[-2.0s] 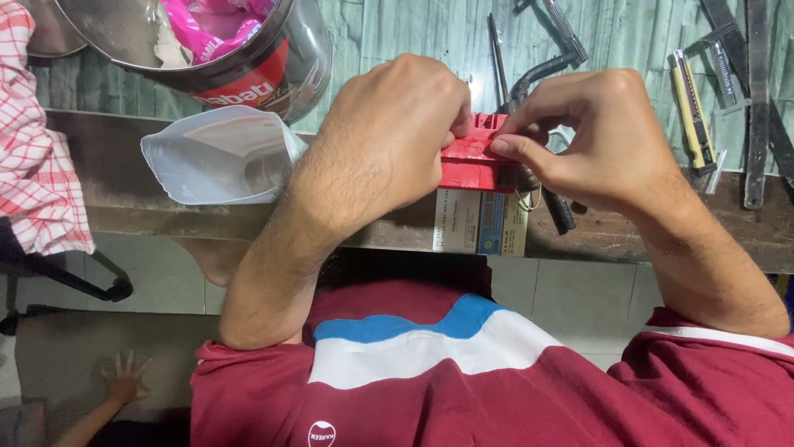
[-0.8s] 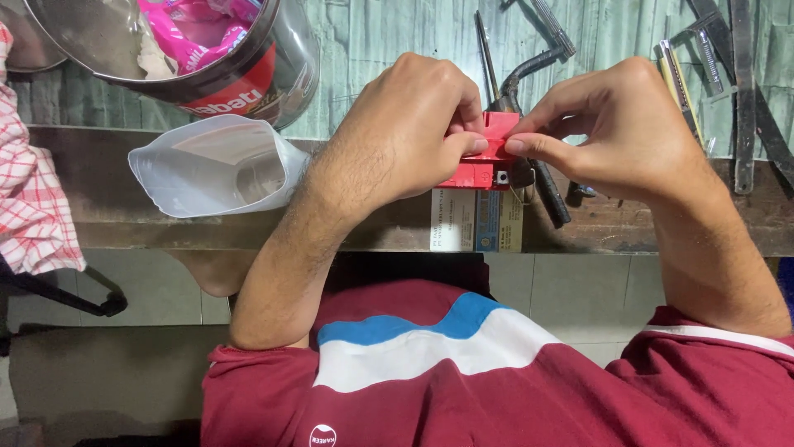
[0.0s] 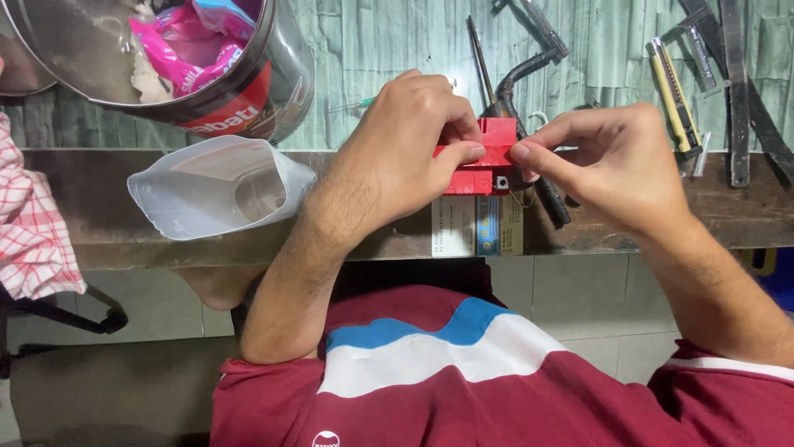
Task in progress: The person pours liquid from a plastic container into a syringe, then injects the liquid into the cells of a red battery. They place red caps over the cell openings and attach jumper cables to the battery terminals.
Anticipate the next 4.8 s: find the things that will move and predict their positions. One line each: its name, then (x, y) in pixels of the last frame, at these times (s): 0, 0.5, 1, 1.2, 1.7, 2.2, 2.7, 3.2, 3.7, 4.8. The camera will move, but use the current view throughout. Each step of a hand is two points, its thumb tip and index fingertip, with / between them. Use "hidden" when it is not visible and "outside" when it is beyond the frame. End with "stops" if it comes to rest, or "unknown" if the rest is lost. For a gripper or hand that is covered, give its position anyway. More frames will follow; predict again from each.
red battery: (469, 166) (475, 168) (475, 171) (469, 167) (455, 157) (453, 159) (459, 165) (458, 168) (455, 165) (470, 163)
red cell cap strip: (489, 154) (489, 156) (488, 158) (484, 154) (455, 154) (446, 155) (448, 153) (446, 152) (444, 154) (476, 153)
left hand: (483, 145)/(470, 152) (478, 143)/(467, 152) (506, 145)/(478, 151) (481, 141)/(481, 141) (428, 144)/(414, 149) (419, 138)/(408, 139) (430, 137)/(434, 144) (433, 140)/(429, 133) (436, 140)/(415, 152) (479, 135)/(468, 136)
right hand: (512, 150)/(522, 154) (510, 148)/(524, 159) (502, 143)/(528, 162) (497, 141)/(529, 160) (488, 141)/(494, 139) (455, 158)/(474, 143) (445, 151)/(454, 137) (443, 152)/(450, 136) (447, 149)/(465, 143) (488, 149)/(499, 139)

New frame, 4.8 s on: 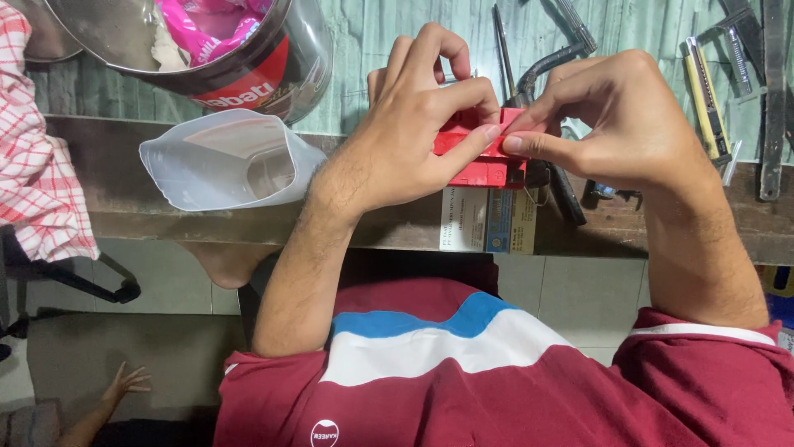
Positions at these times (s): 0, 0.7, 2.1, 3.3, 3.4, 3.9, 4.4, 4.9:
red battery: (481, 156) (468, 147) (467, 158) (475, 154) (474, 154) (483, 160) stops
red cell cap strip: (489, 147) (469, 143) (456, 146) (472, 147) (472, 146) (487, 149) stops
left hand: (493, 127)/(481, 129) (437, 124)/(434, 130) (446, 129)/(444, 131) (441, 127)/(473, 129) (449, 132)/(483, 134) (486, 132)/(489, 136) stops
right hand: (501, 143)/(514, 134) (506, 143)/(520, 136) (462, 134)/(482, 137) (504, 145)/(522, 138) (499, 142)/(518, 140) (494, 144)/(526, 146) (510, 142)/(523, 123) (525, 146)/(551, 140)

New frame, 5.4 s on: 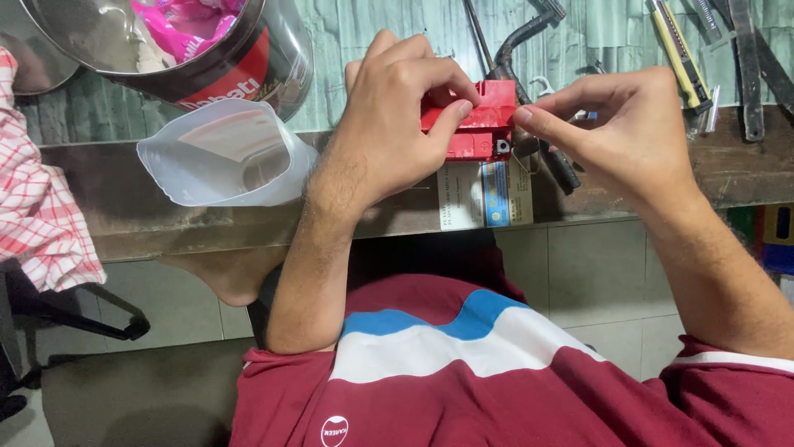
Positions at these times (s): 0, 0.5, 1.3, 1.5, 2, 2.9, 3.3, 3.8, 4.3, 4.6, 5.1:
red battery: (466, 127) (468, 142) (457, 157) (461, 155) (459, 159) (446, 152) (446, 159) stops
red cell cap strip: (475, 117) (471, 133) (458, 142) (462, 141) (463, 155) (449, 153) (451, 158) (452, 169) stops
left hand: (463, 102)/(474, 106) (461, 131)/(476, 107) (487, 127)/(479, 119) (487, 129)/(490, 107) (464, 146)/(454, 76) (435, 169)/(422, 122) (436, 173)/(427, 129) (438, 176)/(418, 145) (438, 173)/(420, 148) (424, 180)/(416, 147) (417, 181)/(416, 145)
right hand: (516, 111)/(530, 115) (507, 115)/(510, 114) (498, 108)/(499, 111) (494, 105)/(496, 109) (480, 117)/(497, 114) (468, 132)/(451, 89) (474, 142)/(464, 103) (466, 164)/(478, 121) (466, 163)/(478, 121) (479, 152)/(477, 121) (462, 158)/(467, 118)

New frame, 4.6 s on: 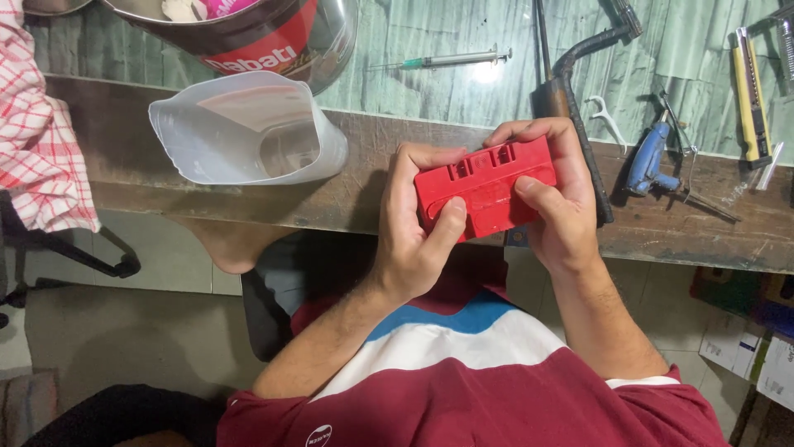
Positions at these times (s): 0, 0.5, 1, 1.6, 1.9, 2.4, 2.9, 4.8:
red battery: (486, 189) (485, 187) (481, 189) (486, 190) (487, 191) (487, 193) (489, 192) (468, 206)
red cell cap strip: (488, 195) (486, 192) (482, 191) (488, 193) (489, 196) (490, 194) (491, 195) (470, 209)
left hand: (458, 201)/(454, 161) (449, 201)/(455, 159) (437, 203)/(452, 161) (449, 196)/(451, 164) (466, 195)/(454, 163) (478, 187)/(455, 168) (454, 199)/(458, 160) (298, 185)/(257, 166)
right hand: (522, 180)/(525, 143) (503, 185)/(517, 140) (466, 194)/(501, 143) (527, 173)/(520, 145) (520, 184)/(524, 148) (501, 186)/(521, 153) (542, 179)/(522, 136) unknown

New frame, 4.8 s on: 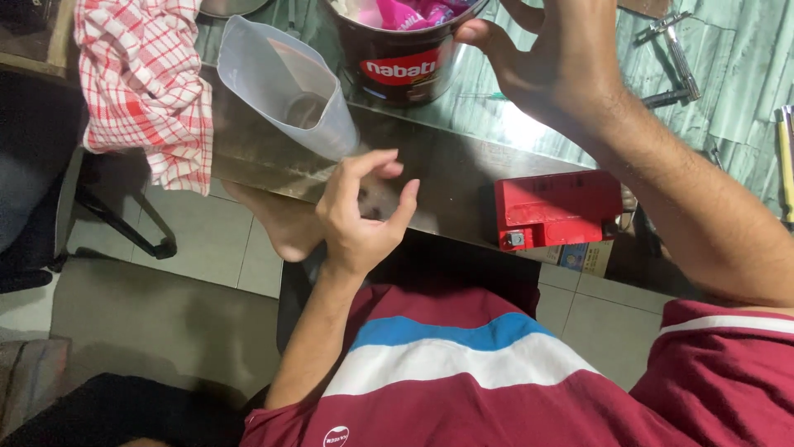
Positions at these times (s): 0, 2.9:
left hand: (408, 176)/(385, 153) outside

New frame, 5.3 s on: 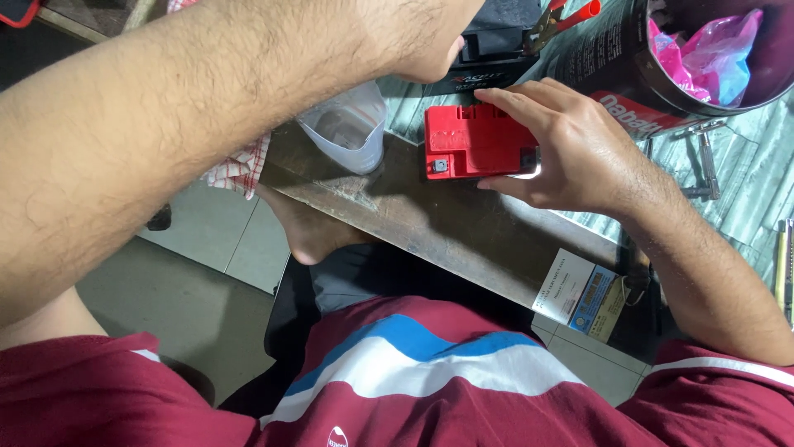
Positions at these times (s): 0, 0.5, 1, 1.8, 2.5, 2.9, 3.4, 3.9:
red battery: (479, 142) (478, 144) (482, 146) (488, 159) (525, 161) (510, 161) (492, 161) (488, 164)
red cell cap strip: (479, 140) (476, 141) (484, 138) (499, 150) hidden hidden hidden hidden
black jumper cable clamp: hidden hidden (448, 136) (452, 175) hidden hidden (457, 154) (455, 147)
right hand: (479, 186)/(479, 89) (479, 183)/(477, 96) (478, 191)/(483, 95) (459, 158)/(471, 145) (481, 156)/(515, 176) (477, 150)/(516, 182) (456, 175)/(458, 162) (440, 195)/(441, 159)

